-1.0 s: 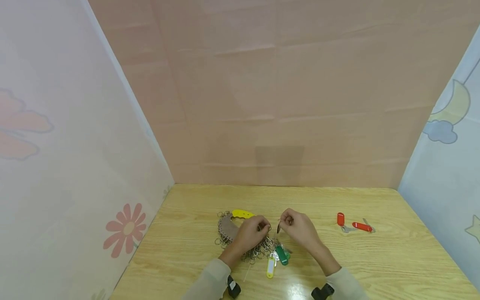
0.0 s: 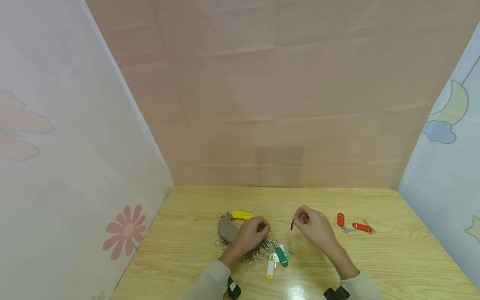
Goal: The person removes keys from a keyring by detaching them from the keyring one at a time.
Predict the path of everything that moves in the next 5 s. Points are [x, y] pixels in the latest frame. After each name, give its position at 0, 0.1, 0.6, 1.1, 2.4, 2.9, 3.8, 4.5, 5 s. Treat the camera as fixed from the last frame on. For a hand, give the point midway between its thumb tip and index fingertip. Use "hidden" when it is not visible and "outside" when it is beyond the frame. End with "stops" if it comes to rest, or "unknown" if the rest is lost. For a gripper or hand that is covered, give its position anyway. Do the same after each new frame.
key with black tag: [293, 224] [295, 223] [305, 220] [317, 218] [348, 222] [353, 227] [357, 236] stops
right hand: [301, 222] [302, 221] [314, 217] [327, 215] [360, 219] [366, 224] [375, 225] [356, 222] [327, 223]

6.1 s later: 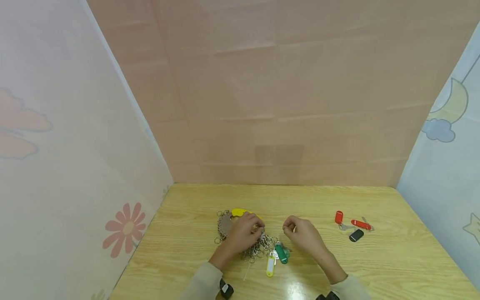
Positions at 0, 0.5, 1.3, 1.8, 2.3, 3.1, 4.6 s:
key with green tag: [281, 253] [281, 253] [281, 254] [282, 248] [281, 243] stops
left hand: [267, 231] [276, 239] [279, 244] [279, 239] [277, 235] stops
right hand: [289, 233] [282, 242] [281, 247] [282, 238] [281, 234] stops

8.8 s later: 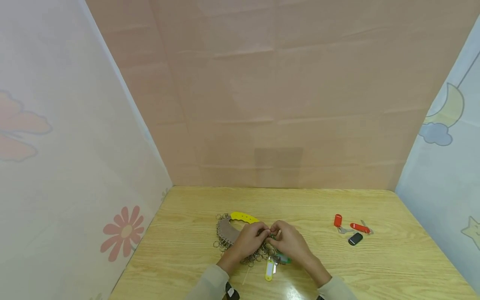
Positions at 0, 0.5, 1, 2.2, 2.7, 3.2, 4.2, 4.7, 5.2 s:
key with green tag: [274, 242] [273, 243] [273, 244] [273, 244] [273, 245] [273, 244] [271, 241] [274, 235] [277, 232]
right hand: [273, 241] [275, 240] [278, 241] [277, 240] [277, 241] [276, 241] [278, 238] [280, 235] [282, 233]

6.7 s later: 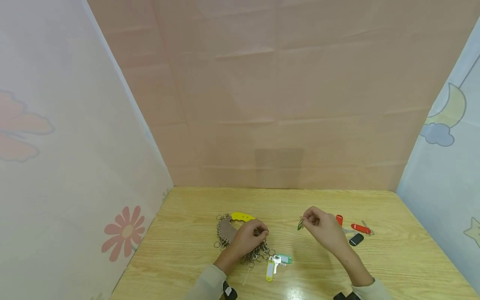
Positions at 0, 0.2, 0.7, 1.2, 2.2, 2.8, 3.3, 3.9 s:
key with green tag: [301, 224] [305, 223] [316, 222] [327, 223] [355, 222] [356, 227] [355, 229] [354, 231]
right hand: [308, 223] [313, 221] [324, 220] [336, 221] [366, 219] [368, 225] [367, 227] [365, 229]

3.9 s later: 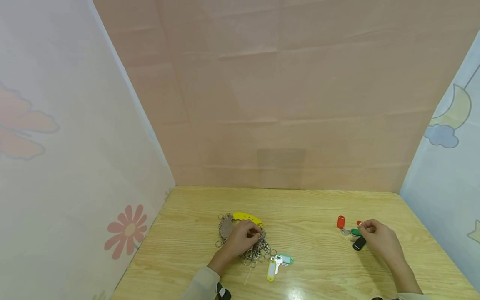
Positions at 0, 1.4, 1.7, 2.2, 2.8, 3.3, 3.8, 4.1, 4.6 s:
key with green tag: [284, 260] [284, 260] [284, 260] [284, 260] [283, 258] [284, 256] [284, 252] [285, 249] [287, 246]
left hand: [265, 237] [274, 247] [276, 249] [277, 254] [278, 255] [278, 255] [280, 254] [280, 252] [279, 249]
right hand: [368, 230] [320, 236] [308, 244] [291, 256] [286, 265] [288, 263] [289, 257] [289, 253] [287, 249]

